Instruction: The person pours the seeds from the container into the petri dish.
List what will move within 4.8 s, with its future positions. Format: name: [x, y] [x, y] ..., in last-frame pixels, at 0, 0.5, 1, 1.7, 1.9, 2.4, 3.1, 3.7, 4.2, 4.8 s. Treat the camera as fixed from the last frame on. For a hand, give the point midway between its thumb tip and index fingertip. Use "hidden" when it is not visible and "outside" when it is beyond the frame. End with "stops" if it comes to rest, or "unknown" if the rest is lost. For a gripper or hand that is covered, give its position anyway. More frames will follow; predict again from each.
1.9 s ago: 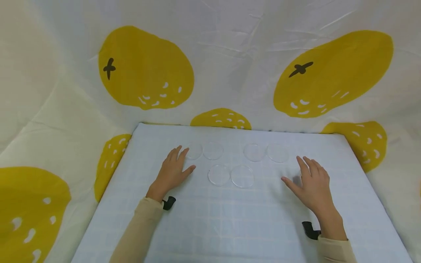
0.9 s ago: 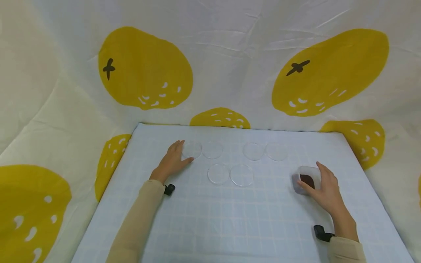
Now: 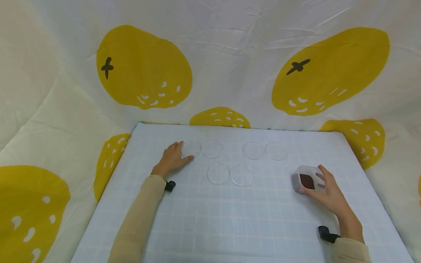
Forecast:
clear square plastic seed container: [308, 180] [307, 180] [307, 180] [298, 174] [289, 170] [267, 161] [241, 147] [226, 141] [218, 138] [209, 138]
right hand: [313, 178] [314, 179] [315, 180] [303, 173] [294, 169] [271, 162] [244, 147] [227, 140] [220, 137] [212, 137]

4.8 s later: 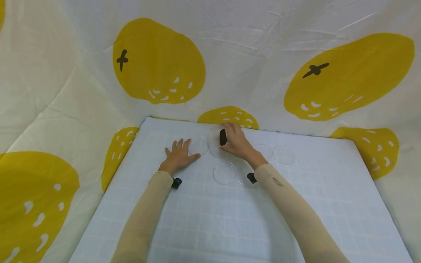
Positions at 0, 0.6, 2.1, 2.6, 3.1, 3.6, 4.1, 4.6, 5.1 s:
clear square plastic seed container: [220, 137] [214, 138] [209, 138] [208, 139] stops
right hand: [221, 136] [215, 136] [206, 135] [205, 134] stops

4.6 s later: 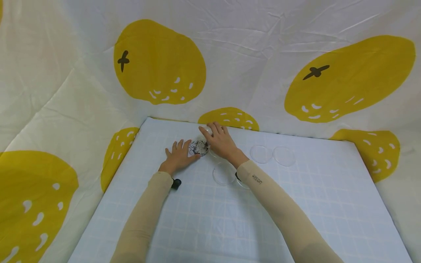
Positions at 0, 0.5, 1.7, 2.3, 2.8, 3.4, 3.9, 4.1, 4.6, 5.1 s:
clear square plastic seed container: [206, 142] [206, 141] [209, 138] [217, 137] [226, 139] [241, 144] [264, 151] [273, 154] [293, 162] [310, 173]
right hand: [203, 134] [202, 134] [209, 136] [217, 134] [226, 137] [243, 141] [266, 150] [276, 153] [297, 162] [317, 172]

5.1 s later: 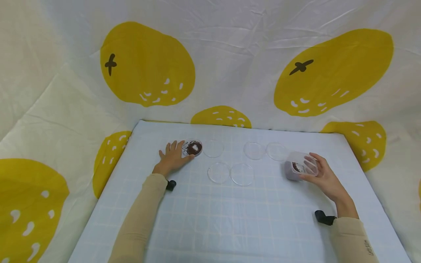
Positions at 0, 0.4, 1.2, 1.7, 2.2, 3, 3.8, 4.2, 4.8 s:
right hand: [308, 166] [315, 168] [321, 166] [313, 156] [283, 146] [233, 139] [218, 145] [217, 149] [216, 148]

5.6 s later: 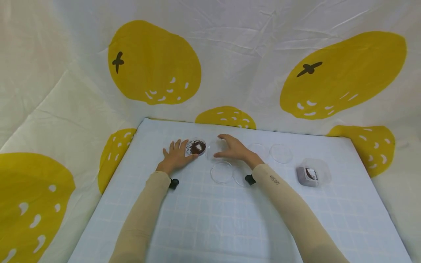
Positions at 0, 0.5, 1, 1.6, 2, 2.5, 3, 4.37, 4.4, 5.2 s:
clear round petri dish lid: [216, 148] [215, 145] [210, 142] [201, 141] [197, 144] [193, 145] [193, 146] [193, 147] stops
right hand: [215, 146] [211, 142] [206, 140] [198, 139] [193, 142] [191, 144] [190, 145] [191, 142] [191, 142] [220, 142]

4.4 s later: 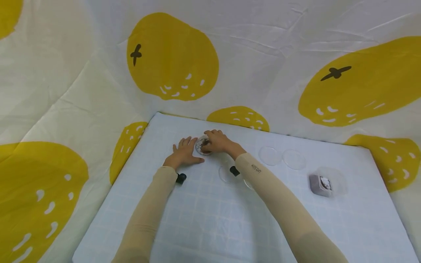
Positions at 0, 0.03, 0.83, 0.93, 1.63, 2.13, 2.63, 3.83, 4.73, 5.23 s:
right hand: [202, 141] [203, 140] [234, 143] [237, 146] [275, 162] [308, 173] [328, 182] [340, 184] stops

